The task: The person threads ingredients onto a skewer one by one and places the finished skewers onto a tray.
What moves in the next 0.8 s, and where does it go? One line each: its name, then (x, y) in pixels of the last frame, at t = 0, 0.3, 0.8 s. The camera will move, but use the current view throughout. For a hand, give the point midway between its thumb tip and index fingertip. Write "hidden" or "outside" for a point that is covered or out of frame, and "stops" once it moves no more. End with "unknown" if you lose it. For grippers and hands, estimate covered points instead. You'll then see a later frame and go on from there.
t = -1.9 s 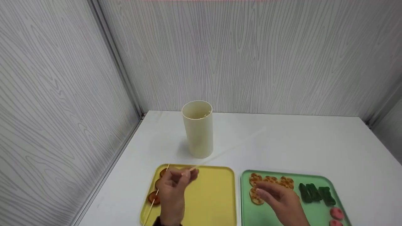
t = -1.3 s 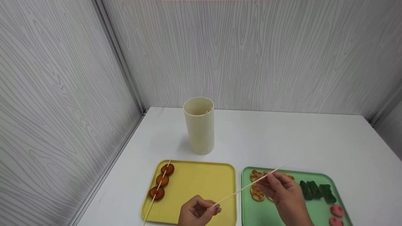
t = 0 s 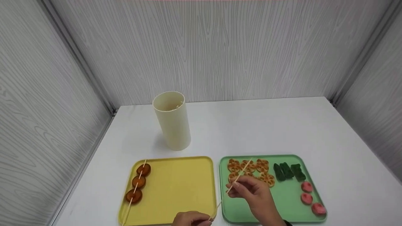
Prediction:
bamboo skewer: (229, 190) (223, 190) (216, 189)
left hand: (209, 218) (203, 216) (198, 213)
right hand: (230, 179) (234, 174) (275, 169)

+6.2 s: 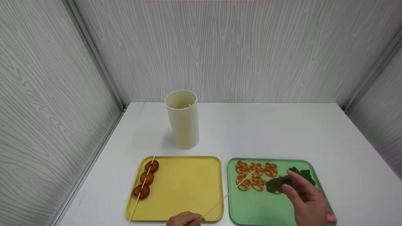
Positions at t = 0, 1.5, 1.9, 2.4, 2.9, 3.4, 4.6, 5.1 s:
bamboo skewer: (225, 198) (236, 204) (236, 201) (237, 200) (237, 195) (234, 195) (215, 195) (219, 194)
green kelp piece: (278, 184) (266, 184) (265, 179) (252, 186) (232, 199) (223, 206) (207, 205) (208, 207)
left hand: (201, 217) (204, 220) (206, 221) (213, 219) (219, 215) (219, 213) (203, 210) (203, 212)
right hand: (284, 174) (265, 173) (267, 173) (254, 178) (235, 191) (225, 198) (295, 174) (291, 174)

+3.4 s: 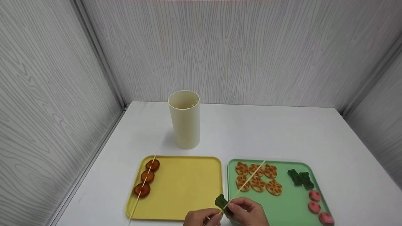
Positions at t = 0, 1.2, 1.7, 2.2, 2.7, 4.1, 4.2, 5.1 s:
bamboo skewer: (235, 195) (216, 195) (220, 194) (224, 195) (228, 196) (229, 199) (230, 199) (232, 197)
green kelp piece: (224, 206) (209, 204) (209, 207) (210, 208) (211, 211) (213, 211) (212, 210) (217, 208)
green kelp piece: (295, 178) (296, 177) (294, 177) (288, 178) (287, 171) (265, 176) (265, 176) (246, 189)
left hand: (220, 212) (204, 209) (204, 211) (205, 213) (205, 214) (206, 214) (206, 214) (211, 209)
right hand: (226, 198) (294, 176) (291, 176) (287, 176) (287, 170) (268, 174) (267, 176) (248, 186)

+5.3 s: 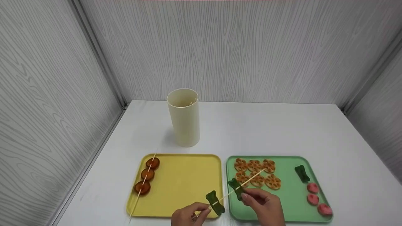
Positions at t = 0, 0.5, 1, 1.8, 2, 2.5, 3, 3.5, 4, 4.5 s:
green kelp piece: (237, 189) (232, 191) (232, 191) (230, 191) (230, 192) stops
green kelp piece: (302, 174) (302, 174) (302, 174) (302, 174) (303, 173) (304, 174) (296, 174) (281, 169) (273, 172) (273, 170)
right hand: (240, 187) (235, 190) (235, 190) (302, 168) (302, 170) (298, 170) (292, 175) (279, 173) (274, 177) (273, 177)

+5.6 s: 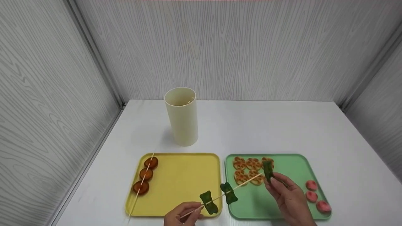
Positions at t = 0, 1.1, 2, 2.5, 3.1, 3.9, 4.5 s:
bamboo skewer: (222, 196) (223, 197) (228, 195) (227, 194) (235, 194) (236, 197) (236, 200)
green kelp piece: (209, 203) (210, 205) (214, 204) (215, 203) (225, 205) (223, 205) (223, 208)
green kelp piece: (229, 193) (229, 194) (233, 193) (226, 197) (234, 196) (230, 201) (231, 204)
green kelp piece: (268, 171) (261, 175) (245, 181) (233, 190) (240, 187) (238, 193) (237, 199)
left hand: (199, 202) (201, 204) (207, 204) (208, 203) (214, 212) stops
right hand: (269, 172) (262, 174) (247, 181) (236, 188) (244, 183) (235, 186) (226, 197)

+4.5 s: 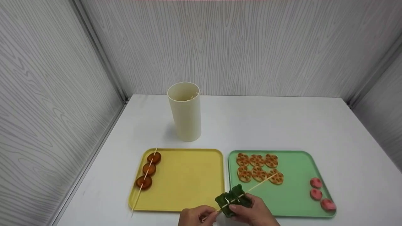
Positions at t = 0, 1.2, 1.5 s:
green kelp piece: (225, 205) (236, 197) (232, 196)
green kelp piece: (234, 200) (244, 192) (239, 192)
green kelp piece: (241, 195) (252, 189) (248, 188)
left hand: (216, 210) (209, 208) (204, 206)
right hand: (229, 194) (241, 187) (242, 185)

